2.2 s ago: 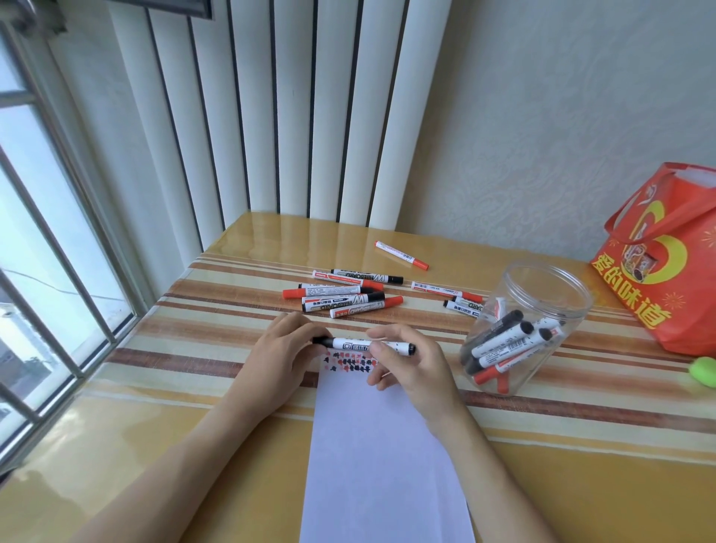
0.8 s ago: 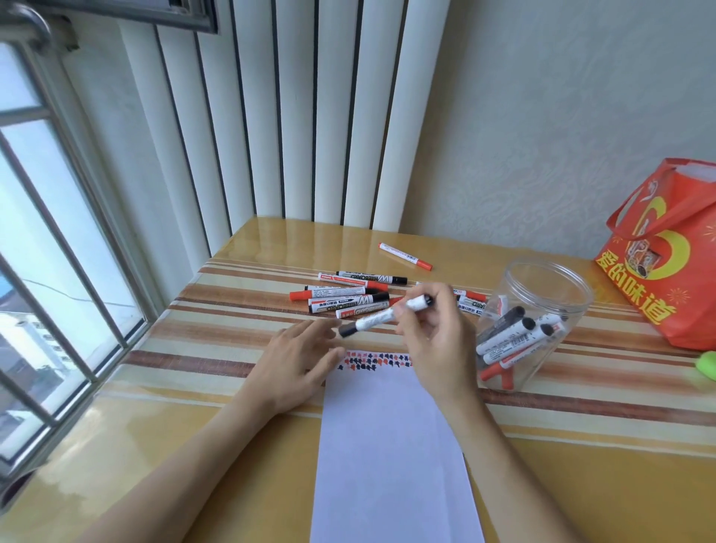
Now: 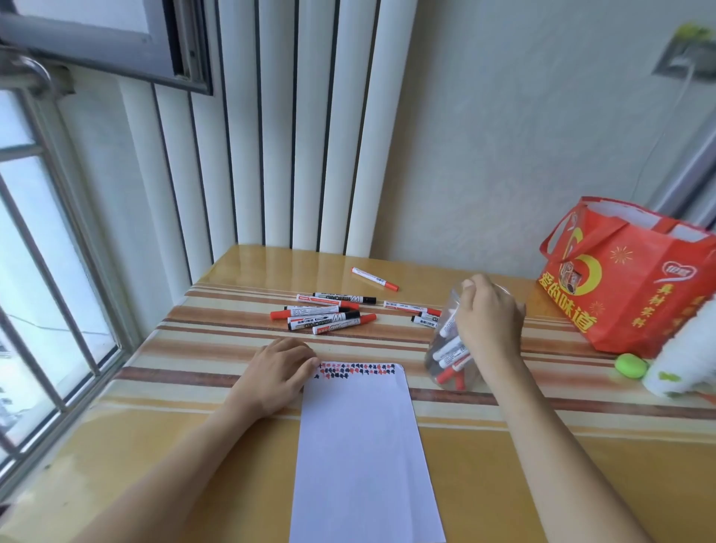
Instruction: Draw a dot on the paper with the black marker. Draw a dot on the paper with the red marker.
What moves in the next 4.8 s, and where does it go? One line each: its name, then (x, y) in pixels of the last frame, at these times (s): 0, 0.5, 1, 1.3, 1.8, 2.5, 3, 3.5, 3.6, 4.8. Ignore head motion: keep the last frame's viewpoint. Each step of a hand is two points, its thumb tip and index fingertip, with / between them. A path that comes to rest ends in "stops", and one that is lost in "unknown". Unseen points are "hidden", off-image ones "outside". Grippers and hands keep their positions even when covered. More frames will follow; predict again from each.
red whiteboard marker: (343, 324) (343, 324) (343, 324) (342, 327) (345, 347) (342, 349) (325, 368) (323, 368) (324, 368) (368, 336)
left hand: (314, 352)/(315, 364) (313, 356)/(315, 366) (308, 356)/(315, 362) (306, 357)/(316, 361) (306, 356)/(317, 359) (316, 356)/(311, 358) (316, 360)/(318, 367) (307, 361)/(312, 368) stops
right hand: (475, 281)/(468, 291) (440, 288)/(458, 303) (374, 319)/(367, 300) (366, 329)/(365, 303) (366, 347)/(361, 336) (348, 344)/(355, 340) (323, 372)/(330, 374) (318, 370)/(327, 371) (319, 372)/(330, 370) (372, 339)/(362, 334)

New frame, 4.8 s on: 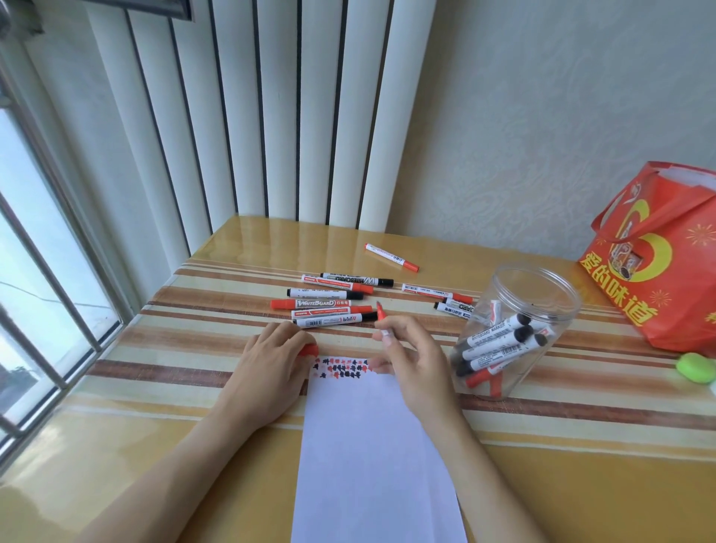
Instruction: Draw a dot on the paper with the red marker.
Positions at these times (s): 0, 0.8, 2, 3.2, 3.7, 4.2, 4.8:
red whiteboard marker: (386, 331) (407, 361) (403, 361) (361, 367) (356, 357) (351, 365) (358, 352)
left hand: (308, 355)/(311, 350) (321, 369)/(316, 353) (321, 368)/(317, 351) (321, 364)/(327, 358) (311, 353)/(323, 343) (317, 355)/(322, 357) (326, 358)/(327, 349)
right hand: (390, 335)/(379, 329) (380, 362)/(390, 370) (380, 363)/(388, 370) (337, 369)/(335, 361) (351, 370)/(358, 359) (346, 364)/(355, 369) (369, 336)/(366, 330)

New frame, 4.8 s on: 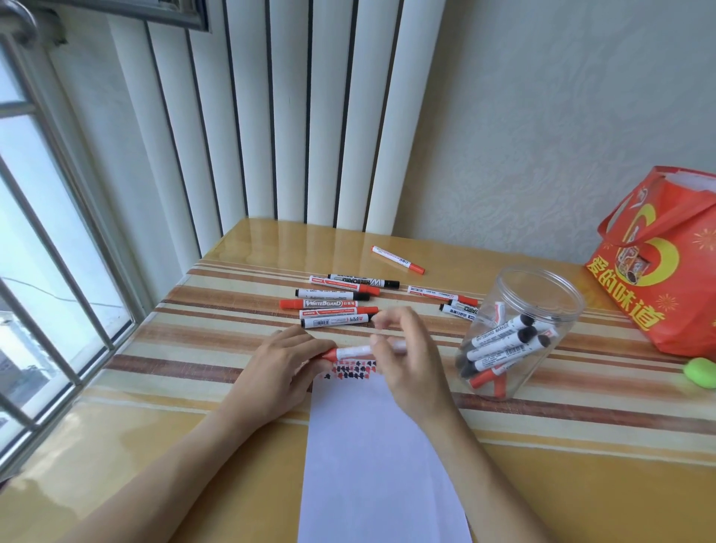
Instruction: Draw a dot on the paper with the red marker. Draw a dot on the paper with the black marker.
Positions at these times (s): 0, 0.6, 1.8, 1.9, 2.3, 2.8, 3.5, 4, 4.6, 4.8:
red whiteboard marker: (365, 350) (575, 241) hidden hidden hidden hidden hidden hidden hidden hidden
black whiteboard marker: (339, 320) (339, 320) (334, 321) (333, 321) (344, 335) (360, 336) (330, 363) (367, 336) (411, 339) (413, 348)
left hand: (333, 356)/(334, 347) (321, 343)/(334, 339) (319, 344)/(327, 346) (316, 344)/(327, 346) (312, 347)/(325, 347) (324, 343)/(323, 346) (314, 358)/(315, 368) (311, 345)/(310, 346) (315, 353)/(314, 345) (314, 354)/(314, 345)
right hand: (375, 334)/(372, 329) (612, 233)/(612, 220) (380, 326)/(359, 307) (373, 330)/(358, 310) (381, 345)/(372, 339) (344, 343)/(351, 334) (325, 366)/(338, 367) (372, 343)/(369, 334) (384, 336)/(381, 343) (379, 344)/(386, 351)

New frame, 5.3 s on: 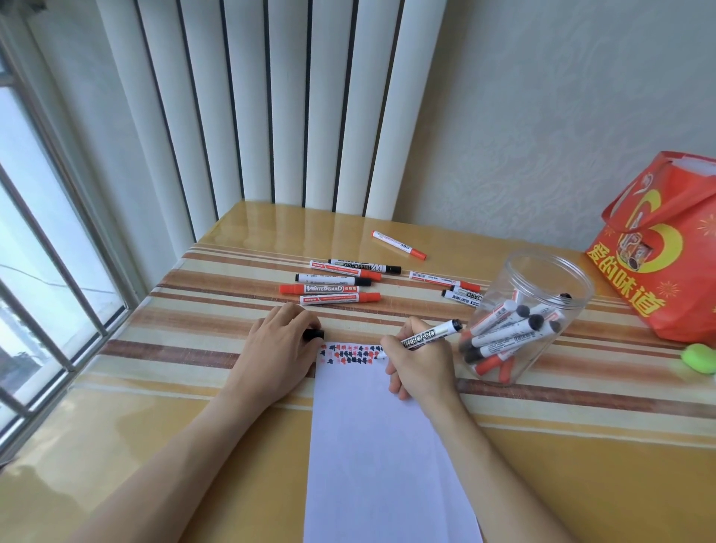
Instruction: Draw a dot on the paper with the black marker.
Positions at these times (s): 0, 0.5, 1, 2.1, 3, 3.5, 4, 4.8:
black whiteboard marker: (423, 337) (421, 337) (420, 337) (400, 340) (362, 330) (361, 342) (368, 322) (539, 253)
left hand: (315, 342)/(314, 331) (319, 343)/(314, 332) (319, 343)/(315, 331) (323, 342)/(329, 333) (314, 328)/(324, 320) (317, 342)/(327, 333) (324, 329)/(331, 316) (330, 337)/(331, 312)
right hand: (390, 343)/(402, 350) (388, 345)/(401, 351) (389, 345)/(399, 351) (355, 335)/(370, 336) (371, 335)/(381, 333) (360, 346)/(372, 347) (382, 317)/(384, 307) (582, 240)/(584, 239)

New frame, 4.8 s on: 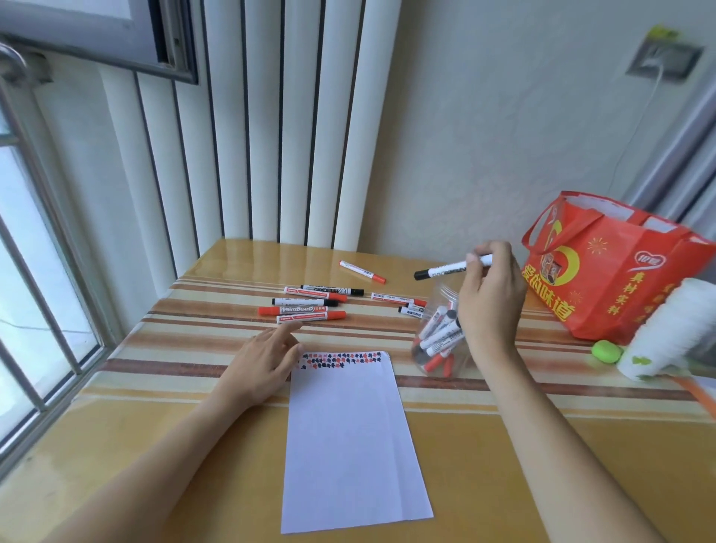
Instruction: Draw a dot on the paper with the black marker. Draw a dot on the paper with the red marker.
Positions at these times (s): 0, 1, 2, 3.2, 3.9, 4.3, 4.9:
red whiteboard marker: (310, 317) (310, 317) (305, 318) (304, 357) (362, 341) (387, 330) (373, 340)
white sheet of paper: (350, 438) (350, 438) (350, 438) (350, 438) (350, 438) (350, 428) (331, 428)
left hand: (301, 343)/(303, 326) (295, 342)/(300, 331) (295, 342)/(303, 342) (290, 354)/(294, 360) (303, 352)/(302, 344) (315, 377)/(324, 347) (320, 379)/(321, 347)
right hand: (479, 256)/(481, 256) (431, 283)/(448, 280) (328, 325)/(329, 320) (304, 361)/(313, 364) (371, 339)/(358, 321) (369, 333)/(366, 335) (348, 340)/(356, 345)

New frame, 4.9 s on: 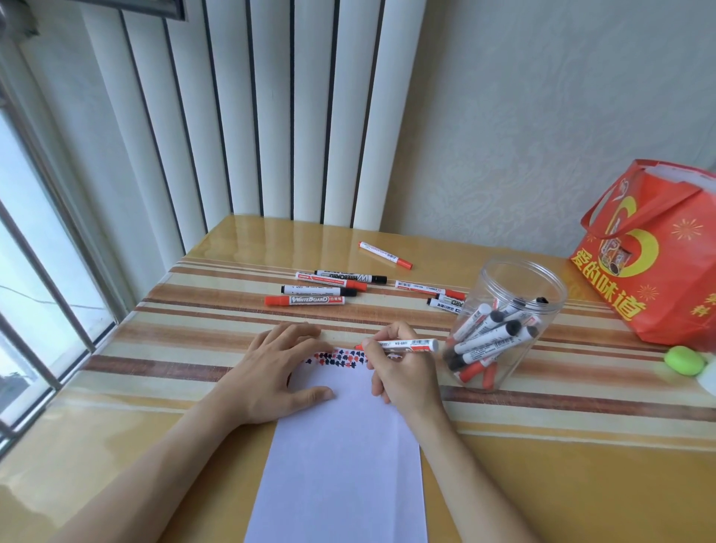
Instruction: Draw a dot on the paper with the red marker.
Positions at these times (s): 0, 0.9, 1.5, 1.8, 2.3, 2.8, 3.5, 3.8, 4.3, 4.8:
red whiteboard marker: (398, 345) (395, 355) (396, 355) (397, 354) (403, 353) (352, 364) (343, 361) (345, 365) (351, 340) (565, 253)
left hand: (333, 389)/(335, 349) (333, 392)/(339, 355) (331, 388)/(338, 356) (318, 372)/(334, 352) (300, 362)/(306, 355) (313, 361)/(319, 355) (310, 350)/(315, 352) (307, 358)/(316, 358) (321, 354)/(327, 340) (309, 342)/(318, 344)
right hand: (368, 342)/(378, 349) (368, 358)/(379, 363) (370, 356)/(381, 363) (371, 356)/(381, 364) (372, 348)/(383, 355) (325, 364)/(327, 359) (342, 369)/(349, 363) (338, 373)/(349, 371) (366, 331)/(373, 328) (585, 241)/(580, 237)

